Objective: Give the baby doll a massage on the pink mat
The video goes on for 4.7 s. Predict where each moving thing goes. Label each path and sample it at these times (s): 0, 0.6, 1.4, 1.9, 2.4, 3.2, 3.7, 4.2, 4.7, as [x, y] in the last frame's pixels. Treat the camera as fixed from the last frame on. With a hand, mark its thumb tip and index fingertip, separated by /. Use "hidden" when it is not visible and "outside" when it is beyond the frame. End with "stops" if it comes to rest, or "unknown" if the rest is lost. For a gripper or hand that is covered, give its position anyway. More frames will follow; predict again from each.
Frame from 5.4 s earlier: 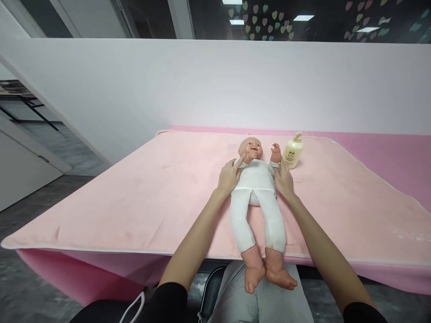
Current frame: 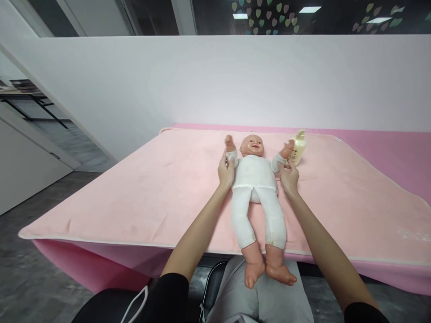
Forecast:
right hand: [279, 164]/[282, 160] [290, 163]/[289, 165] [301, 168]/[305, 169] [271, 171]/[269, 171] [279, 173]/[280, 170] [292, 161]/[292, 167] [290, 168]/[292, 166] stops

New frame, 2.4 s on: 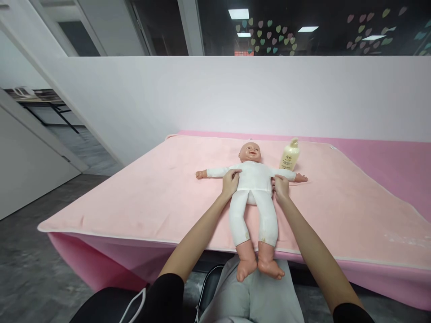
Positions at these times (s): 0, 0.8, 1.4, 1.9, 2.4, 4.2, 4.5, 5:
left hand: [236, 175]/[241, 171] [237, 173]/[243, 172] [238, 173]/[243, 172] [238, 173]/[243, 172] [238, 173]/[243, 172] [225, 252]/[224, 242] [213, 233]/[221, 229] [227, 166]/[232, 167]
right hand: [274, 178]/[275, 176] [286, 167]/[286, 173] [285, 174]/[287, 172] stops

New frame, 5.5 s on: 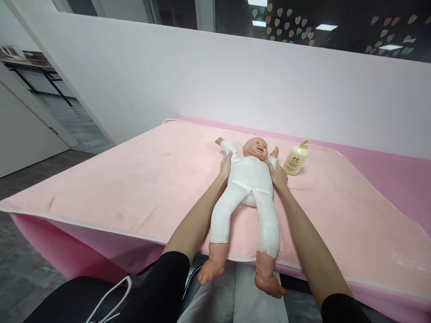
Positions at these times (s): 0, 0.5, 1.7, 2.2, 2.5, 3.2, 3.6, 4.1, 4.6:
left hand: [233, 153]/[235, 153] [234, 162]/[234, 153] [232, 160]/[226, 149] [236, 158]/[229, 150] [229, 159]/[224, 149] [234, 160]/[234, 150] [226, 161]/[222, 155] [231, 160]/[230, 155] [230, 162]/[226, 154]

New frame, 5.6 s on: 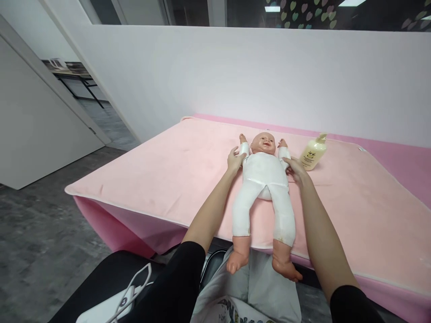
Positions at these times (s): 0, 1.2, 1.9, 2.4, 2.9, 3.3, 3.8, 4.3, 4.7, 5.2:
baby doll in white suit: [265, 179] [265, 178] [265, 178] [265, 178] [265, 178] [264, 178] [264, 177] [264, 178] [266, 178] [273, 179]
left hand: [245, 154]/[239, 147] [248, 159]/[241, 147] [240, 157]/[237, 156] [227, 152]/[226, 152] [214, 153]/[204, 149] [211, 155]/[209, 149] [237, 191]/[242, 185] [253, 263]/[253, 260] [232, 239]/[227, 238] [254, 188]/[256, 179]
right hand: [282, 159]/[284, 160] [279, 162]/[283, 164] [291, 166]/[297, 167] [307, 171]/[315, 170] unknown

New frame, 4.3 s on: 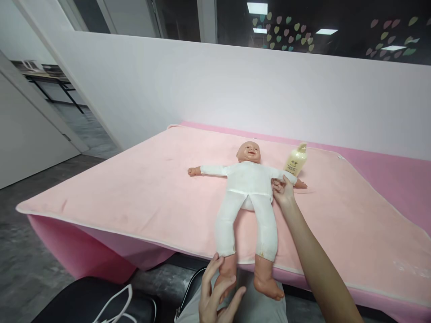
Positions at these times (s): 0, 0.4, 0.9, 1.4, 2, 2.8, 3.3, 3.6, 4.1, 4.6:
baby doll in white suit: [249, 188] [250, 188] [257, 188] [255, 189] [251, 189] stops
left hand: [234, 281]/[234, 279] [211, 256]/[205, 257] [237, 199]/[239, 190] [239, 195]/[241, 188] [227, 235]/[232, 230] [225, 242]/[221, 235] [242, 200]/[247, 184] [233, 245]/[236, 229] [244, 212]/[250, 194] [237, 198]/[232, 180]
right hand: [281, 175]/[281, 179] [288, 168]/[284, 177] [278, 170]/[288, 164] [266, 180]/[261, 166] [282, 172]/[285, 173] [279, 172]/[283, 169] [263, 180]/[263, 166] [275, 172]/[278, 170] [265, 178]/[268, 169] [262, 180]/[266, 169]

